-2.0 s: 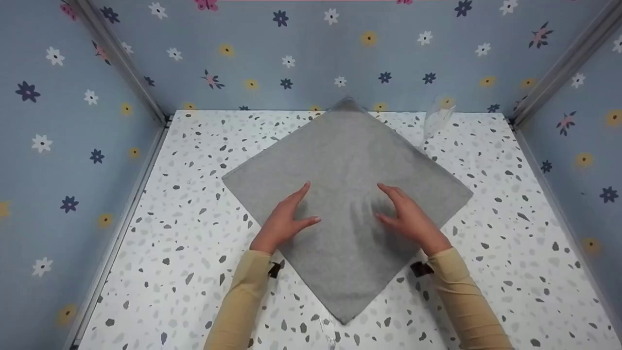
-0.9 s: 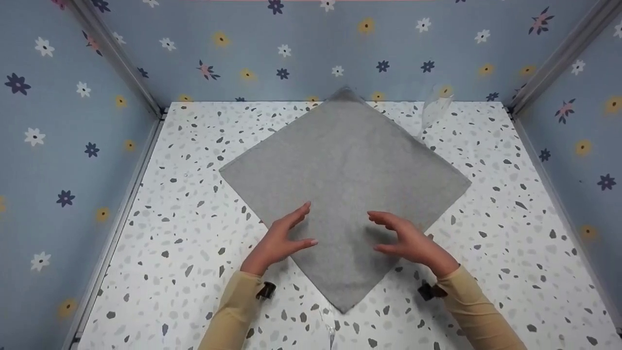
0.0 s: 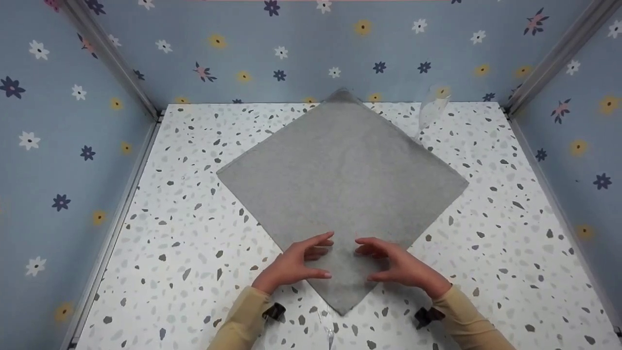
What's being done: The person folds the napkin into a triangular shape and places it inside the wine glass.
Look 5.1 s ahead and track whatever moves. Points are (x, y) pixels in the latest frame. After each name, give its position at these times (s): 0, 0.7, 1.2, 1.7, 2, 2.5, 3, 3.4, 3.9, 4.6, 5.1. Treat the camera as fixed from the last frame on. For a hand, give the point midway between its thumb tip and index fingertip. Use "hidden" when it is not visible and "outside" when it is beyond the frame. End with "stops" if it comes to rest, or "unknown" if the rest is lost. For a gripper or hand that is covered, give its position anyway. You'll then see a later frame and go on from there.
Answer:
gray cloth napkin: (341, 192) (341, 192) (342, 190) (342, 188) (342, 187) (342, 185) (342, 183) (341, 182) (341, 179) stops
right hand: (354, 256) (353, 257) (350, 251) (352, 242) (354, 238) (355, 235) (357, 242) (359, 233) (362, 224) (364, 221) (363, 212)

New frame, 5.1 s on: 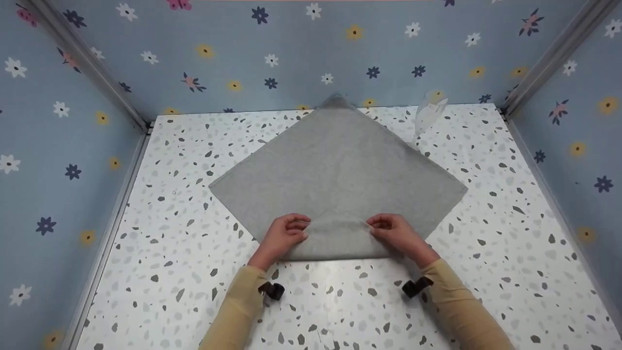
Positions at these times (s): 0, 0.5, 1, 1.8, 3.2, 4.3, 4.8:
gray cloth napkin: (337, 188) (338, 183) (337, 180) (337, 181) (338, 207) (337, 199) (337, 195)
left hand: (301, 223) (301, 193) (298, 185) (297, 192) (301, 222) (302, 194) (302, 186)
right hand: (361, 223) (362, 199) (360, 186) (360, 187) (366, 211) (358, 183) (360, 175)

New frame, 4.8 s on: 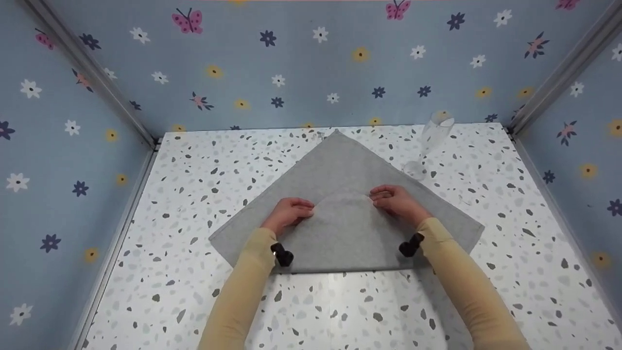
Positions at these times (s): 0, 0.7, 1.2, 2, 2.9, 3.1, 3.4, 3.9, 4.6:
gray cloth napkin: (342, 215) (343, 219) (344, 228) (343, 225) (343, 219) (343, 219) (343, 219) (346, 235) (345, 237)
left hand: (307, 205) (304, 213) (304, 223) (302, 207) (299, 196) (295, 200) (293, 203) (294, 217) (293, 219)
right hand: (365, 194) (374, 205) (378, 212) (364, 193) (370, 184) (374, 188) (376, 191) (380, 205) (380, 203)

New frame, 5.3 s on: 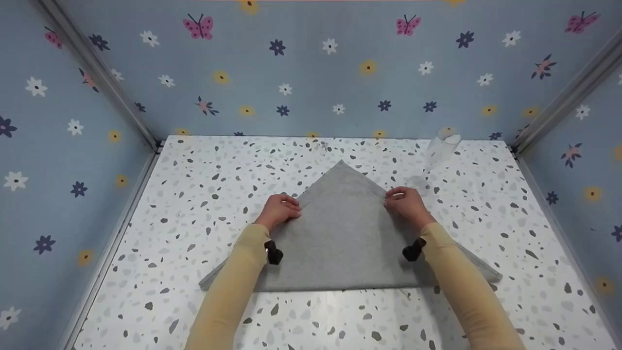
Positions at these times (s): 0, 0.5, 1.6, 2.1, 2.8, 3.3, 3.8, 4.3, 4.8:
left hand: (293, 205) (293, 201) (283, 210) (282, 203) (274, 205) (273, 213) stops
right hand: (379, 195) (379, 192) (382, 195) (381, 188) (391, 196) (398, 204) (399, 207) (397, 198) (400, 200)

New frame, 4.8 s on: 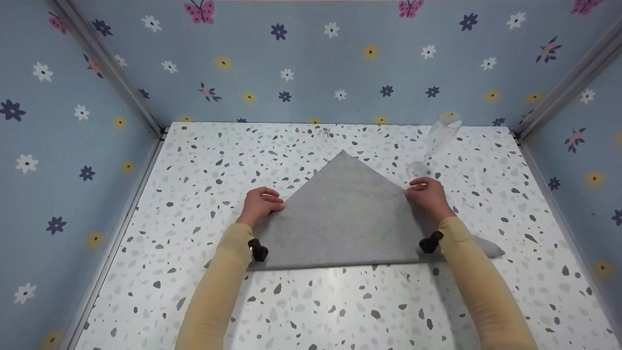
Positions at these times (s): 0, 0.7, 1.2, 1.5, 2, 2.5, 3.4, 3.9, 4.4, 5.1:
left hand: (274, 197) (270, 197) (268, 200) (266, 200) (265, 201) (291, 200) (321, 254) (315, 250) (324, 255) (331, 263)
right hand: (401, 185) (403, 186) (405, 187) (405, 187) (408, 188) (399, 191) (345, 257) unknown

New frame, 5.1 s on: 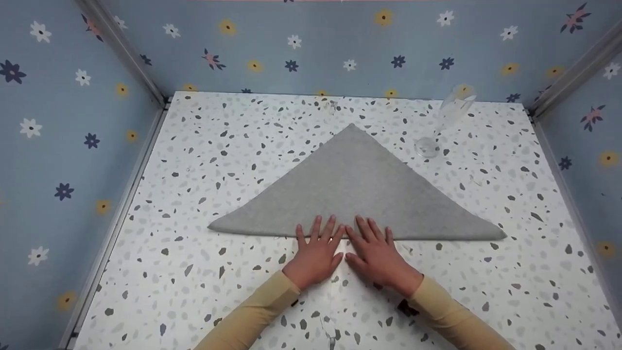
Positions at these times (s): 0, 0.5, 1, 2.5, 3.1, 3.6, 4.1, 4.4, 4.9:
left hand: (336, 235) (314, 234) (279, 228) (261, 215) (271, 207) unknown

